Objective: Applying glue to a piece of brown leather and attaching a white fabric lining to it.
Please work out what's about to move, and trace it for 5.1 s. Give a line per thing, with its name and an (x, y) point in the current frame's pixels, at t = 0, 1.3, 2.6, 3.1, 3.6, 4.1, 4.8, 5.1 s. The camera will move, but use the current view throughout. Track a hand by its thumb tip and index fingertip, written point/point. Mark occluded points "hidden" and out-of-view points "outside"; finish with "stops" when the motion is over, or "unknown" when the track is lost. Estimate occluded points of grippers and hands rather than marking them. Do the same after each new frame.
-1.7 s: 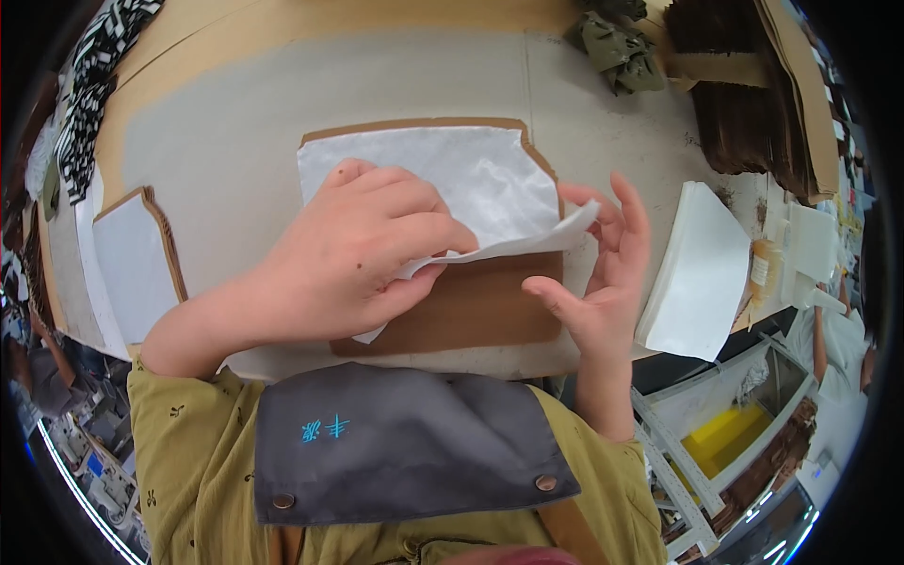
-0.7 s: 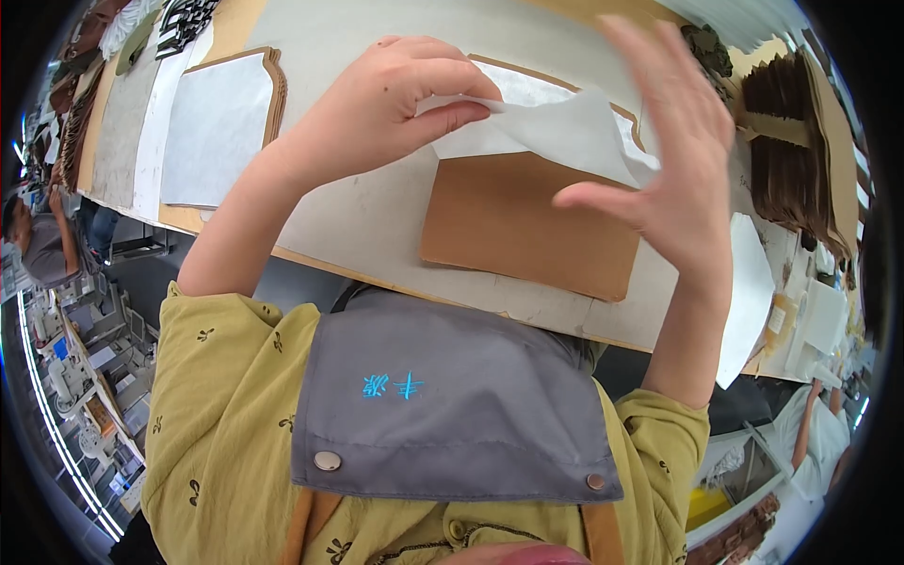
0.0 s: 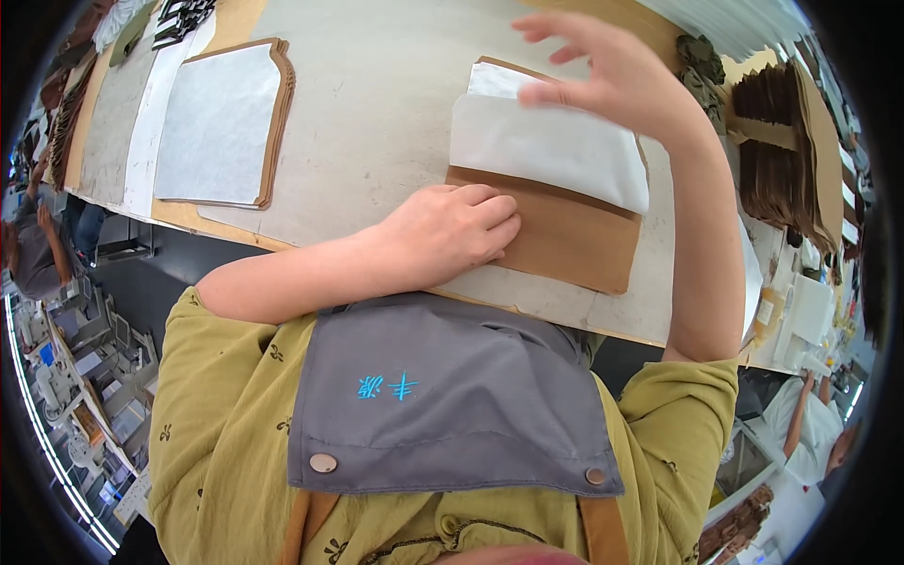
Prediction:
white fabric lining sheet: (548, 145) (563, 140) (545, 184) (548, 183) (554, 178) (550, 185) (542, 185) (543, 184)
left hand: (489, 253)/(511, 220) (525, 138)/(544, 93) (426, 224)/(457, 218) (472, 238)/(499, 240) (504, 221)/(509, 218) (471, 250)/(491, 247) (425, 234)/(450, 230) (431, 238)/(453, 238)
right hand: (534, 74)/(543, 50) (592, 138)/(599, 107) (616, 282)/(617, 272) (593, 290)/(599, 271) (540, 283)/(541, 282) (612, 287)/(609, 271) (609, 291)/(602, 275) (613, 296)/(607, 278)

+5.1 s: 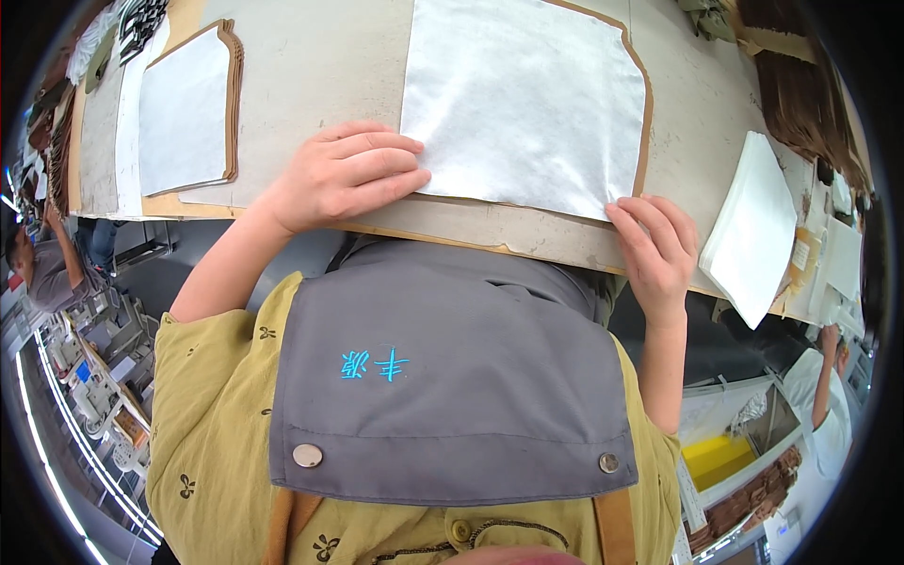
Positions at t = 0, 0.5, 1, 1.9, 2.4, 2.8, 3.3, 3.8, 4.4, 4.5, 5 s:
white fabric lining sheet: (523, 103) (519, 104) (516, 90) (506, 75) (471, 59) (540, 47) (521, 123) (508, 142) (521, 92) stops
left hand: (398, 178)/(421, 175) (432, 203)/(454, 161) (587, 208)/(598, 196) (589, 184)/(609, 175) outside (594, 161)/(617, 137) (585, 119)/(613, 43) (569, 159)/(622, 94) (546, 265)/(622, 188) (548, 265)/(622, 190) (544, 270)/(611, 184)
right hand: (625, 230)/(615, 207) (621, 222)/(626, 208) (617, 224)/(637, 212) unknown

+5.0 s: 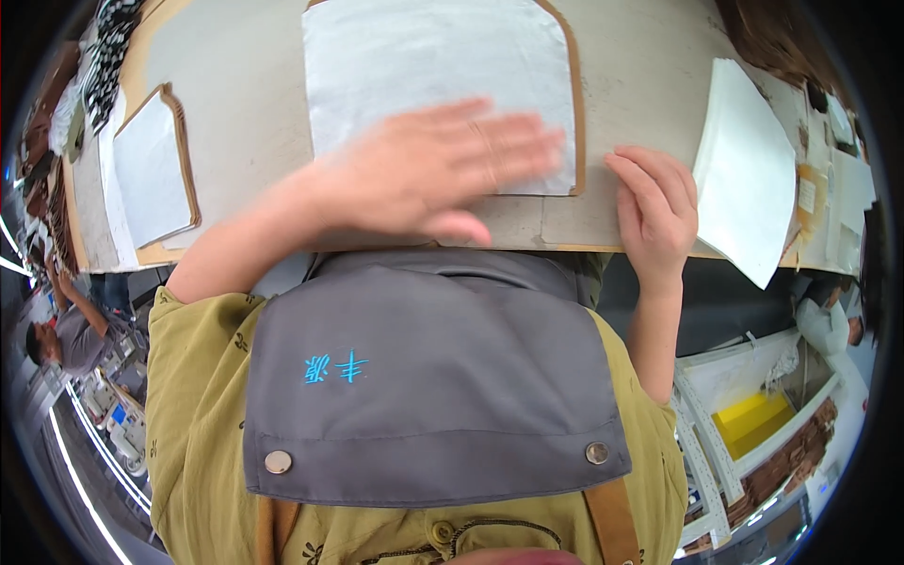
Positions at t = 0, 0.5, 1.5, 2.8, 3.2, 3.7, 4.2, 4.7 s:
white fabric lining sheet: (441, 78) (441, 78) (441, 78) (404, 75) (393, 80) (387, 76) (383, 70) (372, 76)
left hand: (481, 261)/(546, 152) (450, 232)/(528, 130) (453, 266)/(499, 231) (342, 220)/(337, 210) (342, 219)/(334, 209) (345, 217)/(337, 210) (340, 218)/(335, 212) (333, 213)/(322, 204)
right hand: (622, 182)/(615, 157) (563, 210)/(567, 169) (605, 192)/(615, 159) (362, 191)/(348, 183) (359, 189)/(349, 184) (364, 189)/(361, 191) (377, 172)/(368, 166) (371, 168)/(365, 152)

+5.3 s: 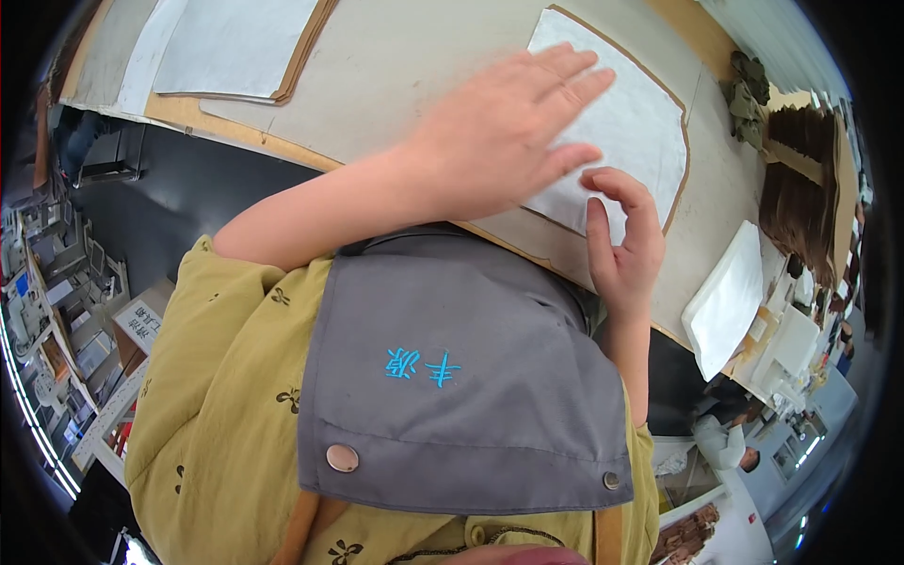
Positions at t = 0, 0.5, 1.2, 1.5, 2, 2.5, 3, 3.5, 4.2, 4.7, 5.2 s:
white fabric lining sheet: (614, 134) (614, 134) (614, 134) (614, 134) (614, 134) (614, 134) (614, 134) (614, 134) (630, 136) (626, 135) (633, 131)
brown leather piece: (682, 177) (682, 177) (682, 177) (682, 177) (682, 177) (682, 177) (682, 177) (682, 177) (682, 141) (671, 212) (679, 201)
left hand: (579, 146)/(608, 73) (531, 140)/(523, 53) (537, 117)/(543, 43) (546, 95)/(546, 23) (543, 100)/(542, 27) (527, 165)/(527, 79) (482, 229)/(493, 146) (538, 129)/(571, 69) (634, 104)/(644, 73) (635, 108)/(647, 85) (667, 107)/(682, 96)
right hand: (587, 207)/(596, 183) (560, 200)/(617, 136) (614, 133)/(667, 106) (558, 114)/(613, 65) (564, 153)/(616, 96) (612, 179)/(669, 150) (549, 232)/(616, 187) (645, 231)/(697, 219) (676, 158)/(703, 136) (676, 146)/(677, 138) (683, 128)/(667, 128)

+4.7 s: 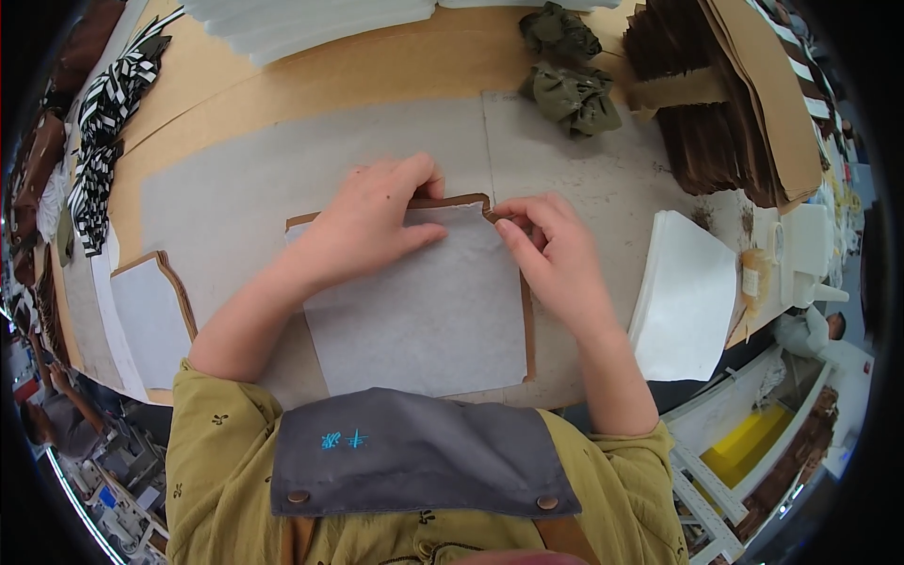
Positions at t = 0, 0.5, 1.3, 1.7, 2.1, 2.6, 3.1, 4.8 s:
white fabric lining sheet: (417, 297) (416, 298) (417, 301) (417, 303) (422, 302) (419, 299) (417, 302) (438, 280)
brown leather piece: (527, 311) (526, 297) (525, 308) (524, 311) (528, 310) (528, 306) (524, 313) (502, 215)
left hand: (432, 231)/(427, 196) (452, 213)/(460, 186) (451, 220)/(455, 210) (452, 220)/(454, 210) (443, 217)/(449, 203) (457, 220)/(462, 210) (456, 220)/(456, 215) (463, 210)/(456, 203)
right hand: (500, 231)/(505, 210) (497, 204)/(487, 210) (483, 216)/(480, 214) (482, 219)/(481, 215) (496, 208)/(498, 203) (489, 216)/(487, 216) (486, 223)/(484, 217) (502, 272)/(494, 245)

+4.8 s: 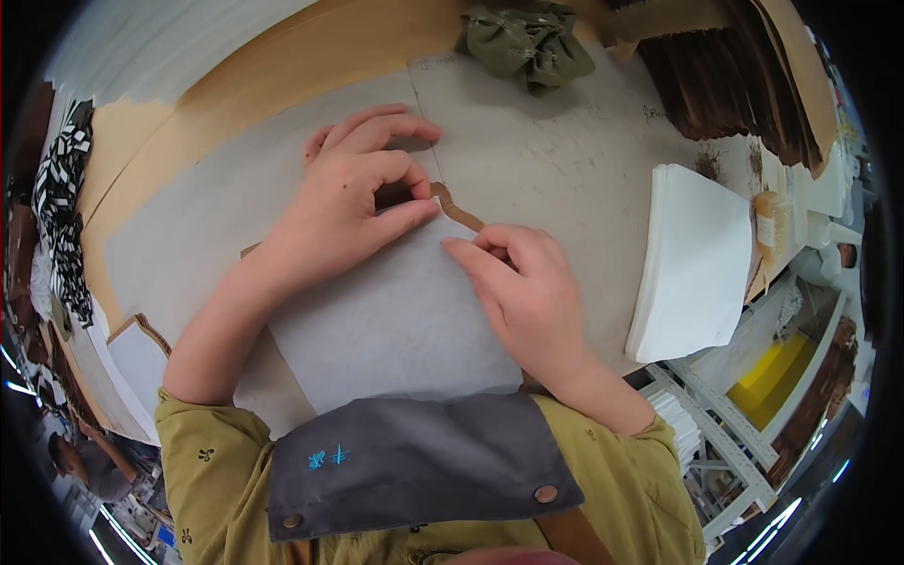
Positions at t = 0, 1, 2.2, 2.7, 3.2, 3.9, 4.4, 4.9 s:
white fabric lining sheet: (393, 311) (402, 301) (377, 340) (377, 340) (377, 340) (387, 333) (432, 346) (439, 338)
brown leather piece: (459, 213) (461, 218) (461, 218) (461, 218) (461, 218) (467, 226) (449, 237) (450, 233)
left hand: (418, 209)/(406, 203) (411, 200)/(403, 194) (411, 311)/(439, 256) (427, 321)/(461, 250) (421, 272)/(391, 172) (409, 239)/(398, 204) (419, 216)/(410, 226) (415, 211)/(409, 221)
right hand: (476, 272)/(460, 245) (472, 274)/(453, 239) (488, 262)/(466, 232) (506, 244)/(511, 228) (500, 244)/(501, 231) (499, 241)/(515, 200) (468, 255)/(460, 238) (467, 245)/(462, 231)

